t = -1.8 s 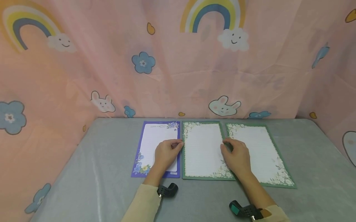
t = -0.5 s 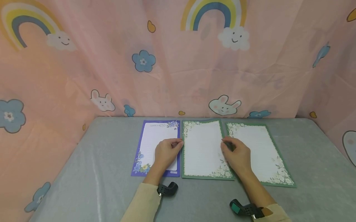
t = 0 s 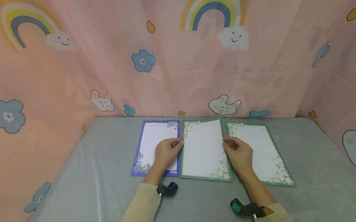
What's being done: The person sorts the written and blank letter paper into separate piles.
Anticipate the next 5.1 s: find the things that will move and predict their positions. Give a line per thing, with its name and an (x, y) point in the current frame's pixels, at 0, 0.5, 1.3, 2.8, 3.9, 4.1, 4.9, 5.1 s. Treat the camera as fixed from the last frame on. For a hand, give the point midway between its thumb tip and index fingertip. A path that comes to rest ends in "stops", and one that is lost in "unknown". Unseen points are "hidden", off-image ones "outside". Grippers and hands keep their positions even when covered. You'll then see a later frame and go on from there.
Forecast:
green-bordered blank letter paper: (204, 148) (203, 148) (203, 148) (204, 147) (206, 145) (207, 144) (211, 143) (211, 143)
right hand: (228, 141) (226, 142) (226, 142) (227, 141) (229, 138) (230, 137) (234, 135) (234, 135)

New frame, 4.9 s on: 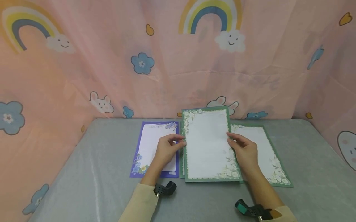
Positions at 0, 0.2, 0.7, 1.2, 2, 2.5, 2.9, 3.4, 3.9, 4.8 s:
green-bordered blank letter paper: (209, 144) (210, 144) (209, 145) (209, 145) (207, 148) (207, 149) (205, 151) (206, 148) (208, 145) (250, 129)
left hand: (190, 140) (191, 140) (192, 141) (192, 141) (191, 142) (191, 145) (191, 145) (191, 145) (193, 140) (227, 126)
right hand: (232, 136) (232, 136) (231, 137) (232, 137) (231, 137) (230, 139) (229, 142) (231, 139) (233, 137) (275, 115)

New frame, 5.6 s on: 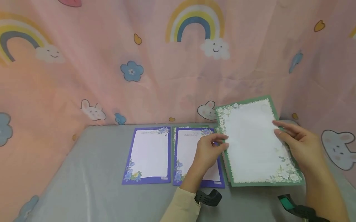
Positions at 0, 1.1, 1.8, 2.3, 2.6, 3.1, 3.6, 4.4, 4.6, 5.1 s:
green-bordered blank letter paper: (255, 141) (244, 154) (243, 155) (243, 154) (243, 154) (244, 153) (244, 152) (241, 152) stops
left hand: (232, 140) (228, 149) (230, 152) stops
right hand: (279, 126) (262, 139) (258, 144) (261, 144) (262, 143) (266, 142) (266, 141) (261, 142) (260, 142) (257, 144)

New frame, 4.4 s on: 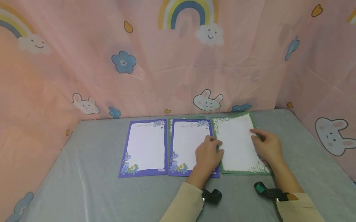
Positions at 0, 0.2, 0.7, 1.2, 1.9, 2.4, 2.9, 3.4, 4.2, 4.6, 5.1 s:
left hand: (227, 146) (227, 146) (227, 145) (228, 145) (228, 146) (208, 136) (187, 132) (185, 132) (187, 133) (189, 136) (183, 140)
right hand: (257, 132) (256, 132) (253, 134) (253, 135) (251, 135) (239, 136) (222, 140) (216, 143) stops

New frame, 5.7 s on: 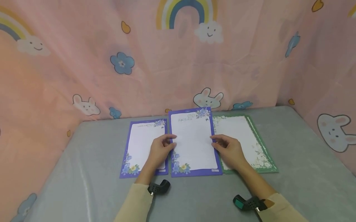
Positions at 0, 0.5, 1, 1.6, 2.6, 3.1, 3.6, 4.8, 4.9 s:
purple-bordered written letter paper: (193, 141) (194, 143) (193, 142) (193, 142) (192, 145) (181, 145) (160, 143) (151, 147) (150, 147)
left hand: (181, 140) (181, 139) (180, 138) (180, 138) (178, 135) (167, 130) (151, 129) (141, 141) (141, 141)
right hand: (216, 141) (217, 139) (217, 139) (217, 138) (215, 139) (204, 133) (184, 133) (172, 142) (172, 142)

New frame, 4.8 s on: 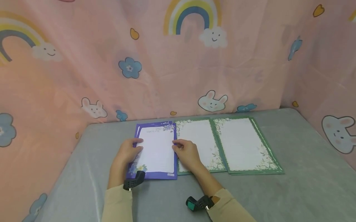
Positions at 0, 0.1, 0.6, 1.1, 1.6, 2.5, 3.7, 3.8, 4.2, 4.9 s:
right hand: (178, 144) (177, 144) (177, 145) (177, 145) (176, 146) (175, 148) stops

